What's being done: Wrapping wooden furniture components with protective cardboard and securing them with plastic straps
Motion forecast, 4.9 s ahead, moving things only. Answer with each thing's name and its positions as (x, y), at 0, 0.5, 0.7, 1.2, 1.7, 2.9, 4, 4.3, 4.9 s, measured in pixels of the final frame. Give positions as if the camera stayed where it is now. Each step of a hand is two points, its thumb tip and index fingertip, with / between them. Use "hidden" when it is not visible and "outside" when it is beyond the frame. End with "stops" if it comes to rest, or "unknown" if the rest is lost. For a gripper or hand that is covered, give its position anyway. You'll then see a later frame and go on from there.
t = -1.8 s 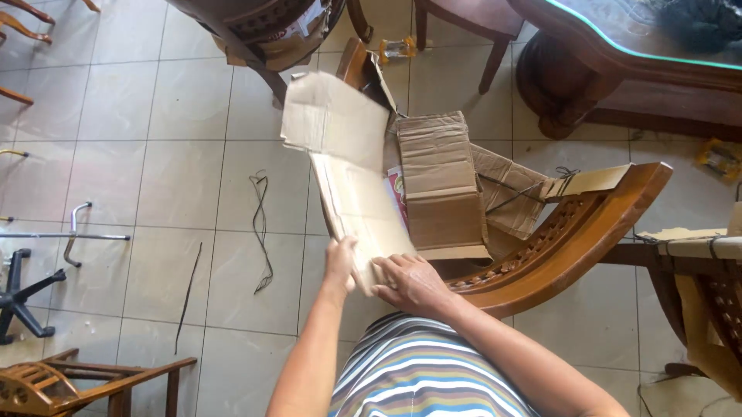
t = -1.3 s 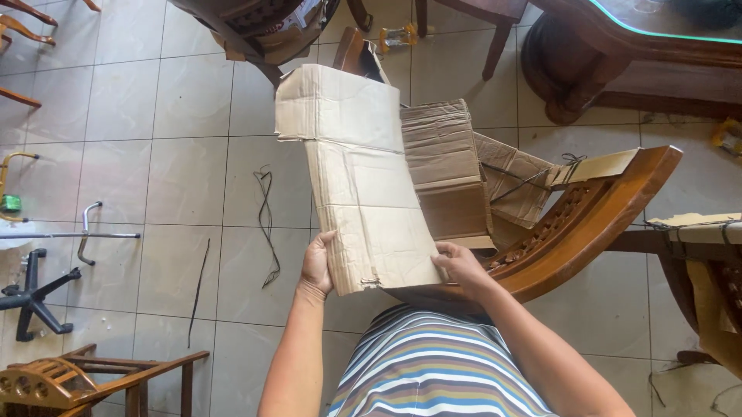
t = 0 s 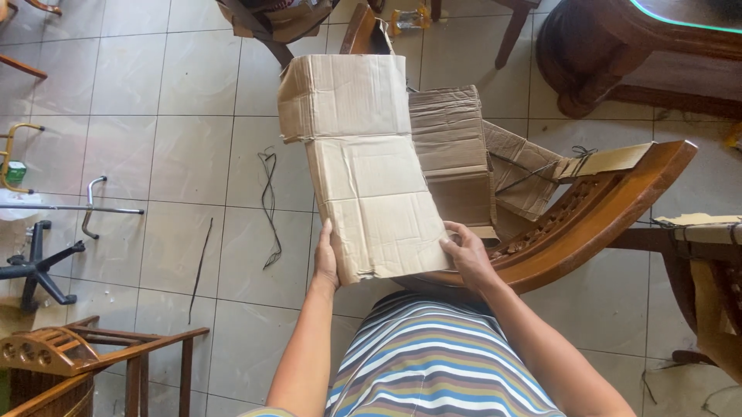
light tan cardboard sheet: (363, 168) (352, 161) (353, 160) (354, 171) (351, 157) (347, 160) (338, 128) stops
brown creased cardboard sheet: (452, 162) (452, 162) (452, 162) (452, 162) (452, 162) (452, 162) (452, 162) (452, 162) (431, 167)
left hand: (328, 220)/(334, 223) (316, 223)/(326, 222) (326, 221)/(333, 223) (379, 236)/(346, 239) (360, 219)/(328, 209) (336, 121)/(319, 126) (342, 169)/(298, 144) (328, 205)/(296, 180) (328, 204)/(296, 178)
right hand: (441, 240)/(443, 221) (421, 243)/(423, 208) (429, 234)/(430, 202) (443, 253)/(445, 236) (416, 267)/(417, 242) (411, 284)/(417, 265) (408, 290)/(415, 274) (430, 243)/(437, 250) (460, 242)/(463, 248)

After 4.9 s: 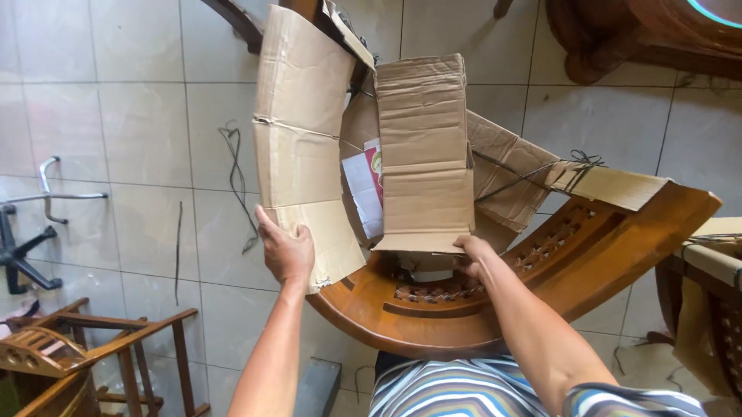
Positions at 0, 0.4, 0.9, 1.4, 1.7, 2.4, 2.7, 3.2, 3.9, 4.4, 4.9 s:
light tan cardboard sheet: (299, 154) (289, 179) (288, 218) stops
brown creased cardboard sheet: (424, 156) (427, 226) (443, 339) (505, 383) (530, 377) (561, 325) (561, 304) (558, 290) (563, 297) (566, 303) (566, 302)
left hand: (302, 231)/(258, 207) (297, 238)/(252, 214) (403, 365)/(432, 348) outside outside (380, 392)/(416, 348) (434, 390)/(406, 333) (421, 342)/(380, 314) (456, 330)/(409, 291) (466, 335)/(447, 320) (456, 327)/(438, 318)
right hand: (458, 242)/(461, 246) (465, 288)/(461, 251) (445, 381)/(446, 332) (594, 374)/(543, 302) (610, 346)/(574, 313) (570, 363)/(578, 324) (549, 323)/(559, 299) (547, 317)/(553, 295) (548, 331)/(549, 308) (550, 337)/(550, 312) (554, 338)/(552, 316)

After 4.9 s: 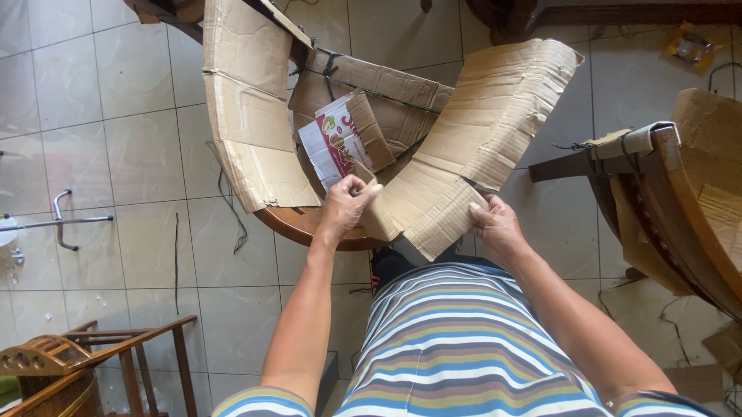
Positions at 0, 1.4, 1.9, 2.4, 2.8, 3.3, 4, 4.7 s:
brown creased cardboard sheet: (464, 160) (454, 178) (456, 167) (455, 170) (448, 157) (440, 143) (425, 135) (435, 154)
left hand: (382, 191)/(371, 192) (435, 234)/(430, 200) (455, 216)/(436, 182) (460, 205)/(450, 177) (468, 202)/(457, 173) (456, 125)/(446, 140) (434, 103)/(435, 131) (412, 164)/(411, 184)
right hand: (473, 206)/(473, 195) (467, 202)/(475, 189) (483, 201)/(484, 207) (519, 141)/(543, 110) (512, 106)/(563, 59) (488, 94)/(535, 57) (485, 97)/(530, 62) (488, 96)/(529, 59)

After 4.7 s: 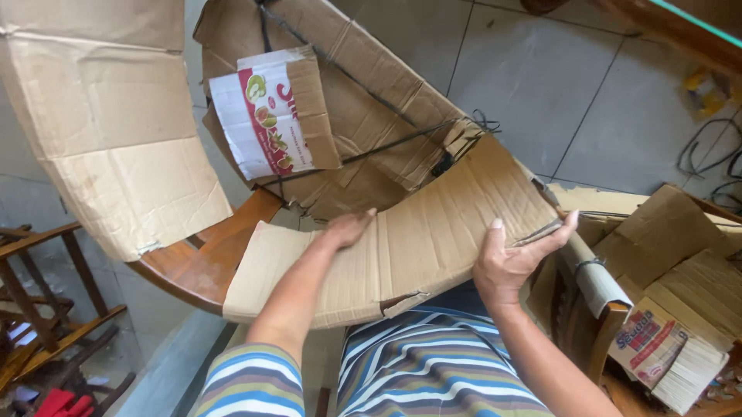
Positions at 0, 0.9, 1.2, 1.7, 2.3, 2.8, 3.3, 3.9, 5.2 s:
brown creased cardboard sheet: (400, 249) (410, 249) (417, 285) (440, 276) (423, 271) (423, 281) (425, 300) (432, 354) (432, 354)
black plastic strap: hidden hidden hidden outside outside outside outside outside (501, 336)
left hand: (374, 213)/(368, 220) (316, 231)/(300, 219) (449, 279)/(429, 228) (482, 283)/(453, 230) (476, 277)/(446, 235) (487, 277)/(447, 234) (489, 274)/(453, 235) (676, 319)/(680, 291) (487, 258)/(520, 270)
right hand: (494, 220)/(571, 209) (512, 228)/(591, 208) (514, 226)/(588, 206) (537, 236)/(574, 200) outside outside outside (600, 303)/(637, 320) (485, 322)/(485, 329)

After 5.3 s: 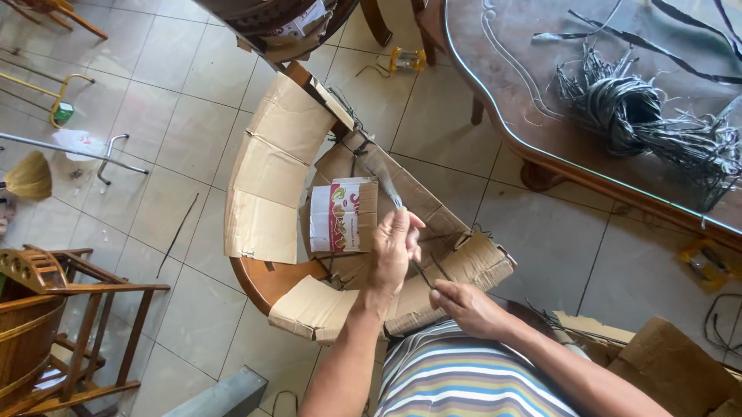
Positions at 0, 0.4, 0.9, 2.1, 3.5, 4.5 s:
black plastic strap: (417, 266) (418, 266) (454, 232) (427, 246) (423, 342) (426, 335)
left hand: (400, 209)/(422, 224) (402, 207)/(424, 217) (461, 255)/(473, 261) (366, 219)/(370, 231) (431, 325)/(419, 333) (422, 331)/(415, 341)
right hand: (432, 296)/(437, 309) (453, 288)/(444, 281) (460, 224)/(443, 233) (485, 271)/(476, 276) (452, 349)/(468, 313) (432, 335)/(428, 330)

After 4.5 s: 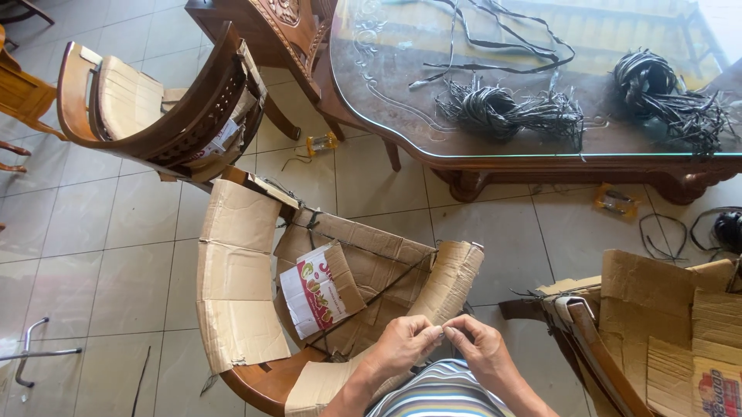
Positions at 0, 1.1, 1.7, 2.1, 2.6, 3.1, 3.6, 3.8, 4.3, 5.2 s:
black plastic strap: (443, 332) (440, 326) (442, 324) (447, 327) (467, 302) (404, 279) (414, 262) (397, 250) (468, 274) (466, 270)
left hand: (439, 333)/(436, 345) (433, 318)/(427, 331) (429, 311)/(424, 326) (418, 304)/(413, 330) (382, 288)/(385, 299) (390, 267)/(393, 273) (400, 247)/(403, 251) (371, 229)/(375, 234) (401, 236)/(405, 241) (469, 274)/(468, 289)
right hand: (448, 335)/(443, 334) (451, 334)/(448, 334) (458, 335)/(455, 336) (472, 343)/(466, 344) (488, 324)/(486, 323) (459, 310)/(459, 313) (460, 305)/(462, 311) (461, 299)/(462, 305) (488, 291)/(487, 300) (477, 263)/(469, 253)

